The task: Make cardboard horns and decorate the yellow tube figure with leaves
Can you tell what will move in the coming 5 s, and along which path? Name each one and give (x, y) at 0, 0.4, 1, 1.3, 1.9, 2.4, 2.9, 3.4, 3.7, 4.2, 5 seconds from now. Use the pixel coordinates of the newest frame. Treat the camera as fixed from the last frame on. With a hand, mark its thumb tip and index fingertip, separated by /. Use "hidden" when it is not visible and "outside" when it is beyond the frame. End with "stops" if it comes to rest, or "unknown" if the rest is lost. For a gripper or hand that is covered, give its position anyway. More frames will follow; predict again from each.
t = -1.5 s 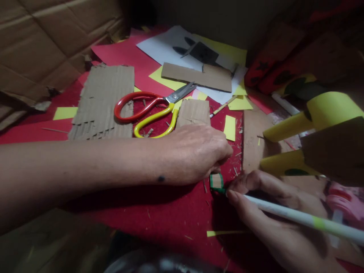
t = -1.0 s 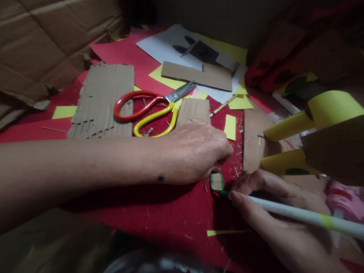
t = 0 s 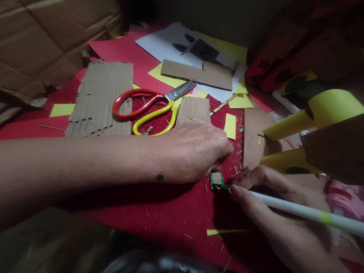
white marker with green tip: (297, 210) (300, 210) (298, 211) (294, 207) (292, 205) (291, 204) (294, 204) (296, 200) (308, 199) (313, 202) (304, 204)
left hand: (216, 159)/(210, 166) (215, 158)/(210, 166) (214, 159)/(208, 166) (214, 157)/(209, 167) (213, 157)/(210, 166) (212, 158)/(210, 167) (215, 158)/(209, 166) (214, 157)/(209, 167) (214, 159)/(208, 166) (221, 161)/(210, 166) (194, 149)/(193, 157)
right hand: (233, 185)/(240, 203) (234, 186)/(239, 202) (232, 188)/(239, 205) (230, 182)/(238, 198) (230, 181)/(235, 194) (231, 181)/(235, 193) (231, 180)/(236, 194) (231, 180)/(241, 194) (243, 182)/(254, 193) (245, 178)/(255, 193) (241, 180)/(248, 197)

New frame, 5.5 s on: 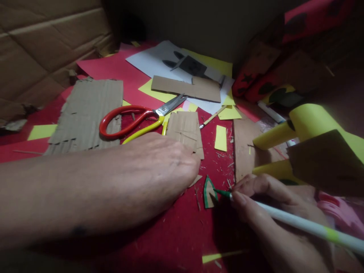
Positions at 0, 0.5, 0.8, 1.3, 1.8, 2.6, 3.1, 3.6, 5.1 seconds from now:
white marker with green tip: (296, 221) (290, 214) (285, 215) (278, 215) (280, 217) (278, 216) (283, 219) (283, 218) (279, 216)
left hand: (184, 175)/(179, 185) (202, 207)/(202, 211) (207, 205)/(203, 211) (204, 203)/(208, 207) (209, 203)/(208, 210) (207, 203)/(209, 210) (206, 206)/(207, 212) (207, 220)/(204, 213) (206, 209)/(204, 217)
right hand: (231, 192)/(239, 207) (226, 184)/(231, 195) (226, 185)/(231, 200) (227, 186)/(227, 201) (227, 188)/(229, 207) (228, 187)/(228, 204) (232, 189)/(234, 209) (231, 190)/(233, 208) (224, 187)/(228, 200)

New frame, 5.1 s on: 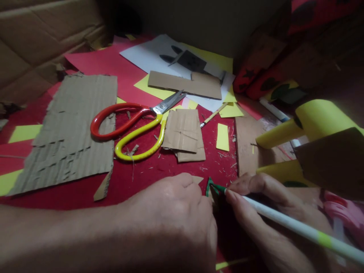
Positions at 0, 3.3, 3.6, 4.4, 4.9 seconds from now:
white marker with green tip: (290, 223) (268, 236) outside hidden outside
green-outlined cardboard horn: (212, 193) (216, 174) stops
plain pointed cardboard horn: (197, 180) (197, 180) (192, 186) (186, 184) (188, 197)
right hand: (228, 190)/(232, 204) (237, 201)/(240, 198) (224, 227)/(209, 231) outside (244, 255)/(237, 255)

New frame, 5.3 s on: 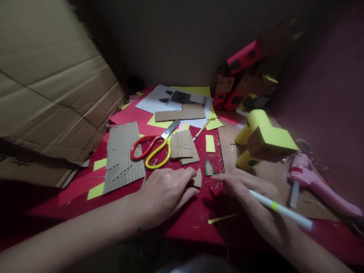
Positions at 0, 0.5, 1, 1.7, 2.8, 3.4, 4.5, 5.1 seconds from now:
white marker with green tip: (266, 202) (240, 192) (235, 190) (232, 189) (231, 188) (233, 188) (235, 189) (232, 189)
left hand: (195, 188)/(192, 181) (192, 189)/(199, 177) (190, 195)/(202, 179) (189, 195)/(201, 181) (190, 196)/(201, 182) (193, 192)/(198, 191) (195, 198)/(204, 188) (197, 203)/(204, 188)
right hand: (222, 177)/(213, 182) (211, 176)/(213, 182) (208, 174)/(210, 179) stops

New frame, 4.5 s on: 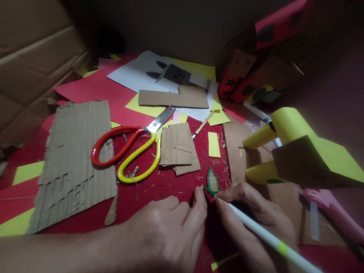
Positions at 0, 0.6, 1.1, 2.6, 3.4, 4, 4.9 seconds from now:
left hand: (195, 233)/(206, 211) (198, 241)/(206, 210) (199, 236)/(207, 207) (194, 236)/(208, 208) (196, 233)/(206, 206) (196, 225)/(206, 206) (194, 229)/(205, 208)
right hand: (221, 197)/(221, 209) (217, 196)/(217, 209) (218, 197)/(219, 211) (222, 201)/(223, 215) (224, 200)/(224, 215) (221, 201)/(224, 217) (224, 201)/(225, 218)

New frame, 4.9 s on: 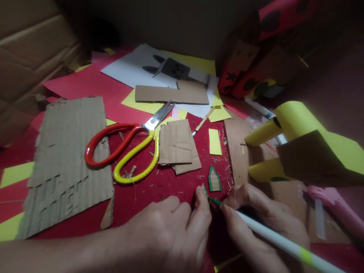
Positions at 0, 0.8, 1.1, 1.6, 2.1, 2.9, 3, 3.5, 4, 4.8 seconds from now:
white marker with green tip: (276, 239) (274, 236) (280, 238) (280, 238) (282, 239) (276, 239) (281, 238) (277, 234) (287, 236) (295, 249)
left hand: (196, 230)/(207, 207) (197, 227)/(207, 208) (197, 230)/(205, 210) (198, 228)/(204, 211) (199, 232)/(205, 210) (197, 225)/(206, 209) (198, 225)/(205, 208) (197, 230)/(207, 210) (196, 230)/(204, 212) (195, 240)/(204, 225)
right hand: (226, 201)/(228, 218) (225, 201)/(228, 218) (231, 203)/(233, 223) (229, 202)/(232, 222) (231, 204)/(234, 224) (227, 203)/(231, 223) (230, 205)/(233, 227) (226, 201)/(229, 219) (236, 206)/(237, 226) (236, 211)/(238, 233)

